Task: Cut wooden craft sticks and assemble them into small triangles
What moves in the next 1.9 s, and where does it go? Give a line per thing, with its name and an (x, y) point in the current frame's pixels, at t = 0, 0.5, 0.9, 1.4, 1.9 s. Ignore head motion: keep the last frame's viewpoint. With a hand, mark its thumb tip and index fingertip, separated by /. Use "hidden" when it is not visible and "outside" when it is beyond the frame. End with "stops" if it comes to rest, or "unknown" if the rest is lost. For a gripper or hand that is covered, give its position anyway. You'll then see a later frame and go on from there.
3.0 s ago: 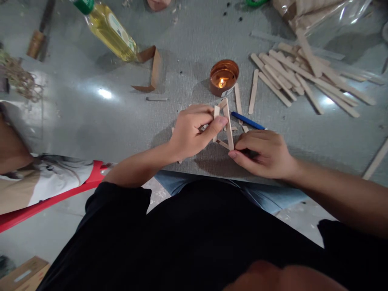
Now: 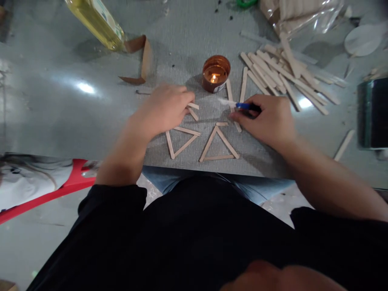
blue craft knife: (242, 106) (264, 99) (265, 127) (220, 168) (216, 167)
wooden craft stick: (244, 86) (245, 98) (256, 116) (217, 147) (219, 143)
left hand: (188, 108)/(189, 109) (192, 110)/(199, 105) (198, 96)/(211, 92) (216, 129)/(219, 136) (216, 124)/(219, 127)
right hand: (232, 113)/(242, 111) (259, 109)/(263, 110) (261, 139)/(265, 136) (226, 165)/(224, 162) (225, 161)/(222, 152)

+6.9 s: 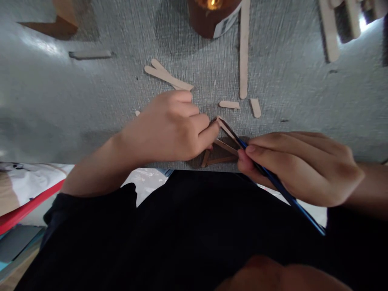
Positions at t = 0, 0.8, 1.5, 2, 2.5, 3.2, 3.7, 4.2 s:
blue craft knife: (270, 175) (250, 165) (255, 177) (261, 176) (258, 175) (260, 180) (256, 173) (253, 172)
left hand: (216, 140)/(204, 130) (214, 137)/(208, 132) (214, 137)/(208, 131) (216, 145)/(208, 139) (210, 140)/(205, 138) (211, 141)/(208, 139) (215, 132)/(203, 147) (217, 133)/(206, 146)
right hand: (244, 154)/(252, 160) (244, 152)/(248, 165) (241, 159)/(248, 171) (243, 157)/(255, 172) (244, 158)/(255, 174) (243, 161)/(255, 173) (241, 159)/(254, 173) (238, 160)/(260, 177)

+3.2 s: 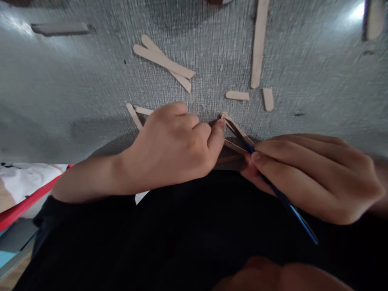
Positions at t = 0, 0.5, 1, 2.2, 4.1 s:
blue craft knife: (269, 181) (264, 173) (260, 172) (294, 138) hidden
wooden craft stick: (234, 146) (234, 146) (234, 146) (234, 144) outside
left hand: (215, 138)/(211, 136) (220, 129)/(205, 145) (223, 130)/(209, 143) (222, 140)/(213, 139) (156, 60)/(168, 45)
right hand: (249, 159)/(263, 174) (247, 158)/(262, 173) (244, 158)/(268, 177) (251, 148)/(259, 143) unknown

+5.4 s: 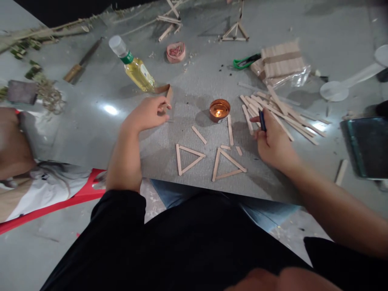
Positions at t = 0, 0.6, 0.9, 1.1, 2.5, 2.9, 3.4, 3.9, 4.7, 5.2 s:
blue craft knife: (263, 121) (254, 130) (259, 133) (259, 131) hidden hidden hidden hidden hidden hidden
angle-cut wooden craft stick: hidden (169, 115) (185, 125) (204, 141) (195, 105) (198, 106) stops
short translucent glue stick: (168, 120) (171, 118) (193, 126) (221, 149) (226, 109) (226, 109) (226, 110) (226, 109) (227, 107) (225, 106)
right hand: (258, 132)/(261, 106) (252, 139)/(255, 113) (248, 138)/(249, 122) (230, 156)/(231, 140) (235, 109)/(232, 108) (234, 111)/(233, 108) (234, 111)/(233, 108) (233, 111)/(233, 108) (233, 108)/(229, 107) (232, 111)/(225, 108)

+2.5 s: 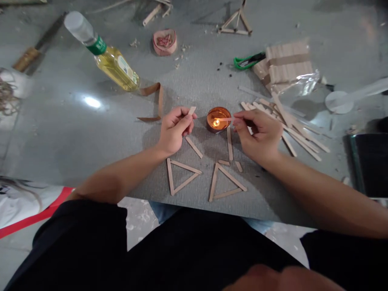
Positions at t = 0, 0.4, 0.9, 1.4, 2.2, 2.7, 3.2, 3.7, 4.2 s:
short translucent glue stick: (226, 120) (226, 120) (227, 121) (226, 120) (227, 118) (225, 116) (225, 117) (230, 112) (230, 115)
right hand: (236, 120)/(232, 117) (235, 122)/(233, 118) (235, 122)/(233, 118) (234, 122)/(233, 118) (235, 119)/(230, 117) (233, 122)/(225, 118) (232, 122)/(225, 119) (244, 113)/(241, 110) (246, 108)/(243, 110)

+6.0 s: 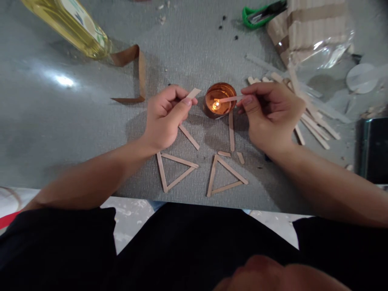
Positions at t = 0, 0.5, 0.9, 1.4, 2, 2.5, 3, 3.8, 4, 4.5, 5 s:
right hand: (245, 97)/(242, 92) (245, 99)/(240, 94) (245, 99)/(240, 93) (245, 99)/(240, 93) (246, 99)/(241, 92) (246, 100)/(241, 92) (246, 100)/(241, 92) (247, 99)/(242, 92) (246, 99)/(243, 93) (246, 99)/(242, 93) (253, 96)/(250, 88)

